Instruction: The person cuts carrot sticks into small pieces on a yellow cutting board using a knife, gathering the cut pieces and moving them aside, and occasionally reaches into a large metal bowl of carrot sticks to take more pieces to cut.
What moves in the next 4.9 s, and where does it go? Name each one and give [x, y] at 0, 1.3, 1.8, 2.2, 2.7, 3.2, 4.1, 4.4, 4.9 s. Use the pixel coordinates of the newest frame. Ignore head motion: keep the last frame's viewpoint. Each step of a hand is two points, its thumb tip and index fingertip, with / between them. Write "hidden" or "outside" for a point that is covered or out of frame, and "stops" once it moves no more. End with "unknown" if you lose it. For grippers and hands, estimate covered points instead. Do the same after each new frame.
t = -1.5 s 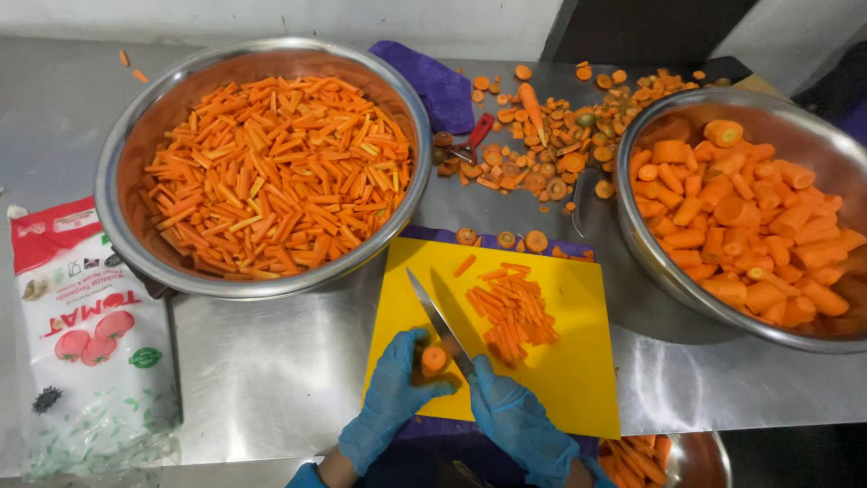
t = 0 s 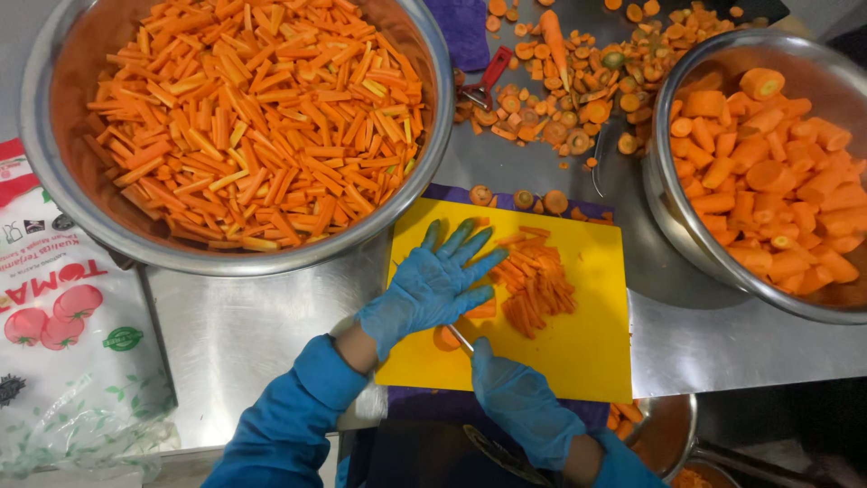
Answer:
kitchen knife: [461, 339] [449, 343] [447, 326] [457, 321] [443, 346] [440, 348] [463, 337] [457, 337] [444, 299]
carrot chunk: [447, 336] [447, 336] [430, 365] [434, 355] [427, 354] [427, 354] hidden hidden hidden
left hand: [486, 296]/[496, 250] [460, 289]/[479, 242] [429, 375]/[428, 354] [422, 369]/[421, 307] [447, 306]/[453, 260] [448, 309]/[451, 267] [469, 306]/[473, 262] [472, 302]/[481, 259] [465, 273]/[475, 233]
right hand: [484, 364]/[485, 354] [471, 381]/[475, 372] [475, 374]/[480, 364] [487, 371]/[492, 358] [469, 366]/[467, 355] [457, 378]/[460, 363] [482, 368]/[484, 352] [483, 363]/[484, 355] [472, 331]/[470, 316]

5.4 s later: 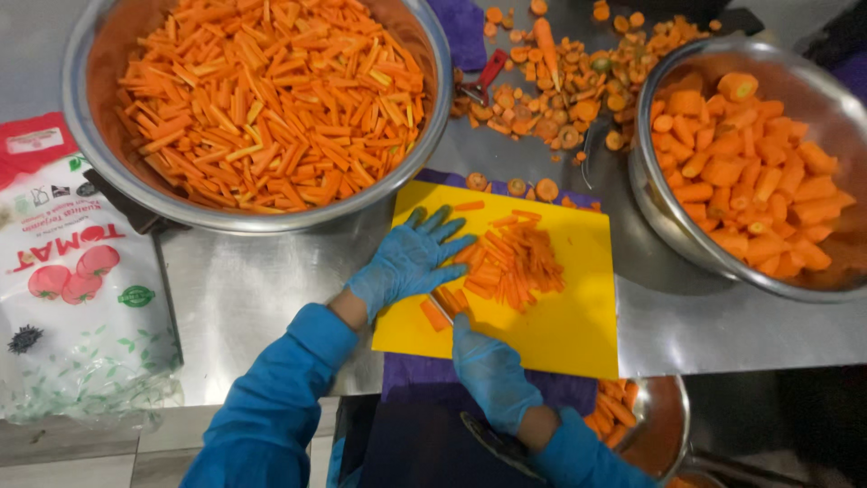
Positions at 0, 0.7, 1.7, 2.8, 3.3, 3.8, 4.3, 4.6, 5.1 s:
kitchen knife: [443, 309] [444, 315] [453, 306] [446, 324] [457, 326] [523, 319] [543, 325] [554, 338] [434, 309]
flat carrot slab: hidden hidden hidden hidden hidden hidden hidden [489, 238] [423, 307]
left hand: [461, 277]/[469, 239] [465, 263]/[475, 221] [453, 283]/[431, 241] [472, 273]/[469, 213] [438, 319]/[431, 275] [412, 376]/[420, 353] [461, 234]/[485, 205] [494, 282]/[482, 246] [438, 330]/[415, 289]
right hand: [465, 337]/[470, 326] [460, 348]/[466, 327] [474, 346]/[481, 322] [471, 352]/[475, 349] [471, 349]/[477, 343] [529, 360]/[532, 356] [544, 367]/[544, 360] [552, 381]/[569, 366] [467, 362]/[467, 334]

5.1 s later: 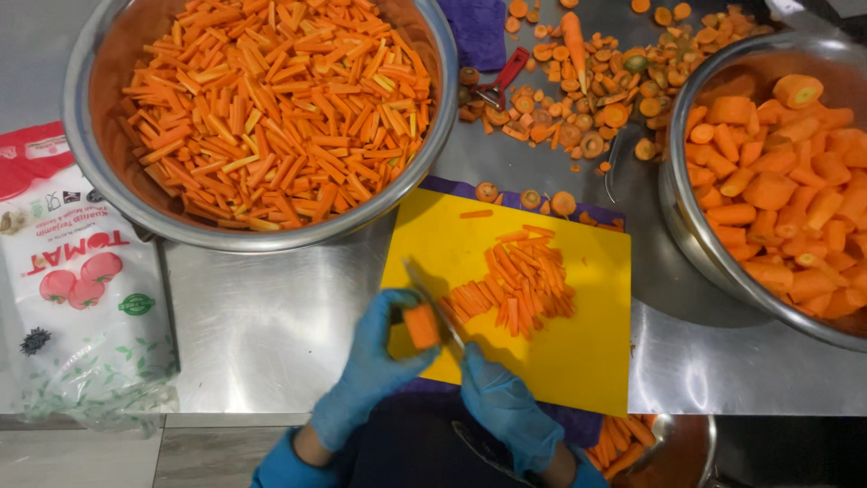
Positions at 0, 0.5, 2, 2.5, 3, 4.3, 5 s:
kitchen knife: [443, 317] [463, 342] [456, 353] [493, 304] [484, 307] [582, 329] [627, 238]
flat carrot slab: [421, 325] [450, 344] [450, 344] [450, 344] [450, 344] hidden hidden
left hand: [437, 349]/[417, 304] [463, 306]/[456, 272] [491, 313]/[505, 249] [539, 260]/[552, 195] [529, 264]/[536, 198] [502, 355]/[514, 258] [539, 239]/[552, 201]
right hand: [473, 374]/[475, 345] [480, 382]/[484, 365] [475, 379]/[479, 379] [510, 346]/[517, 317] [492, 337]/[500, 319] [575, 369]/[568, 360] [623, 226]/[644, 220]

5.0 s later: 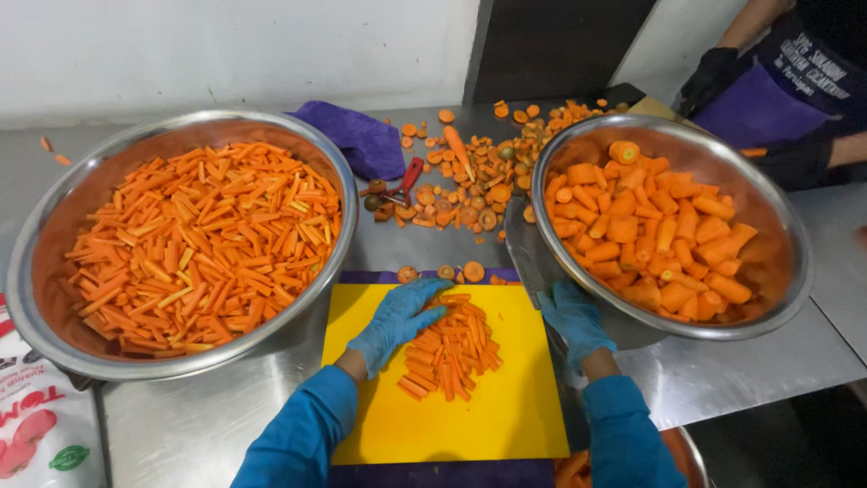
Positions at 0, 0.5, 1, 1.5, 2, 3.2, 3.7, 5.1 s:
pile of cut carrot sticks: [451, 347] [448, 362] [455, 350] [233, 263] hidden hidden hidden hidden
left hand: [457, 308]/[461, 274] [446, 346]/[438, 314] [432, 312]/[447, 307] [166, 220]/[120, 200] [393, 411]/[381, 376] [408, 459]/[411, 451] [244, 280]/[207, 257] [483, 300]/[483, 270]
right hand: [532, 282]/[550, 273] [459, 352]/[468, 328] [464, 330]/[449, 320] [337, 206]/[318, 199] [423, 438]/[420, 385] [424, 403]/[426, 391] [426, 402]/[426, 392] [649, 264]/[685, 268]

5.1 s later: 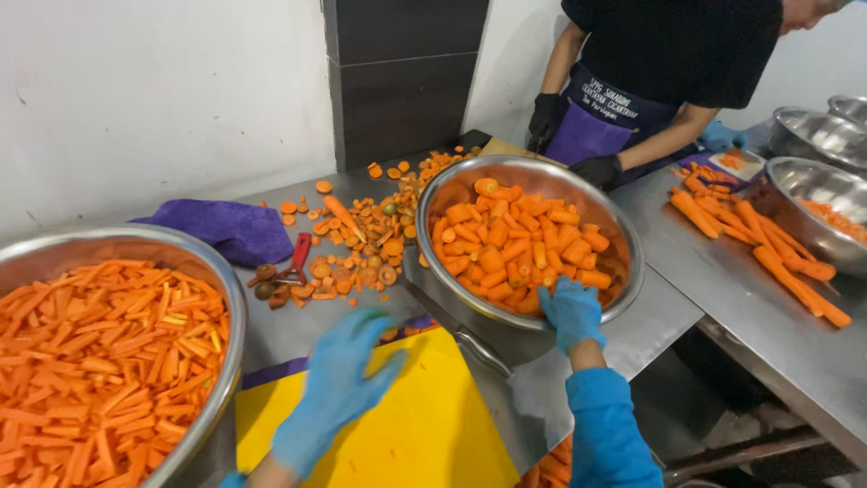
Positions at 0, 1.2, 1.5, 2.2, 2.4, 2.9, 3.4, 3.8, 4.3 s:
kitchen knife: [457, 331] [440, 318] [447, 346] [400, 471] [397, 486] outside outside outside outside
left hand: [396, 358]/[387, 329] outside/[351, 447] [339, 458]/[327, 421] [408, 410]/[400, 380] [404, 430]/[395, 399] [398, 433]/[389, 381] [401, 447]/[374, 380] [393, 445]/[367, 383] [396, 444]/[372, 374]
right hand: [529, 278]/[555, 273] [460, 332]/[461, 313] [466, 383]/[471, 389] outside/[435, 471] outside/[436, 479] outside outside outside outside

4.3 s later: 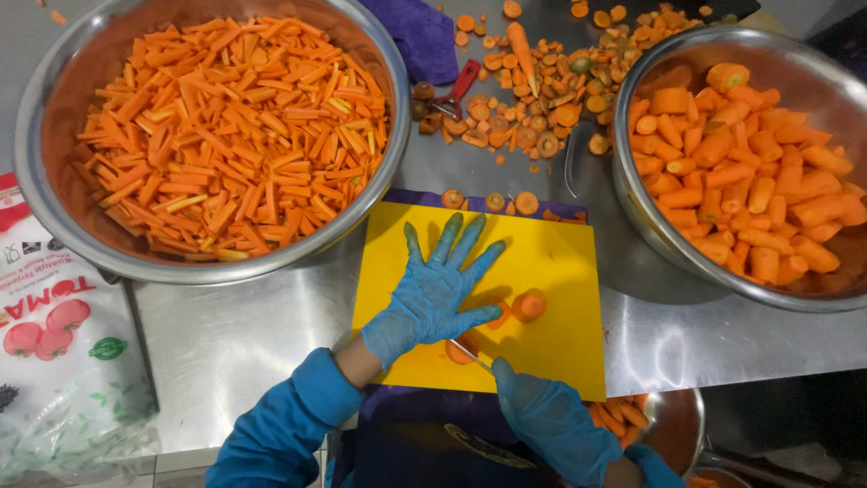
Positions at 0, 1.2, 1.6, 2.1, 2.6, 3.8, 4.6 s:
kitchen knife: [470, 354] [464, 327] [466, 327] [475, 355] [489, 327] [443, 324] [440, 333]
thick carrot chunk: [461, 350] [430, 359] [456, 352] [470, 336] stops
left hand: [500, 314]/[504, 241] [437, 374]/[450, 352] [458, 372]/[457, 335] [475, 308]/[476, 261] [437, 412]/[447, 378] [433, 335]/[418, 324] [440, 349]/[423, 342]
right hand: [504, 381]/[499, 373] [495, 370]/[501, 357] [499, 377]/[505, 364] [509, 385]/[505, 365] [528, 378]/[529, 352] [469, 377]/[475, 369] [478, 388]/[482, 376]

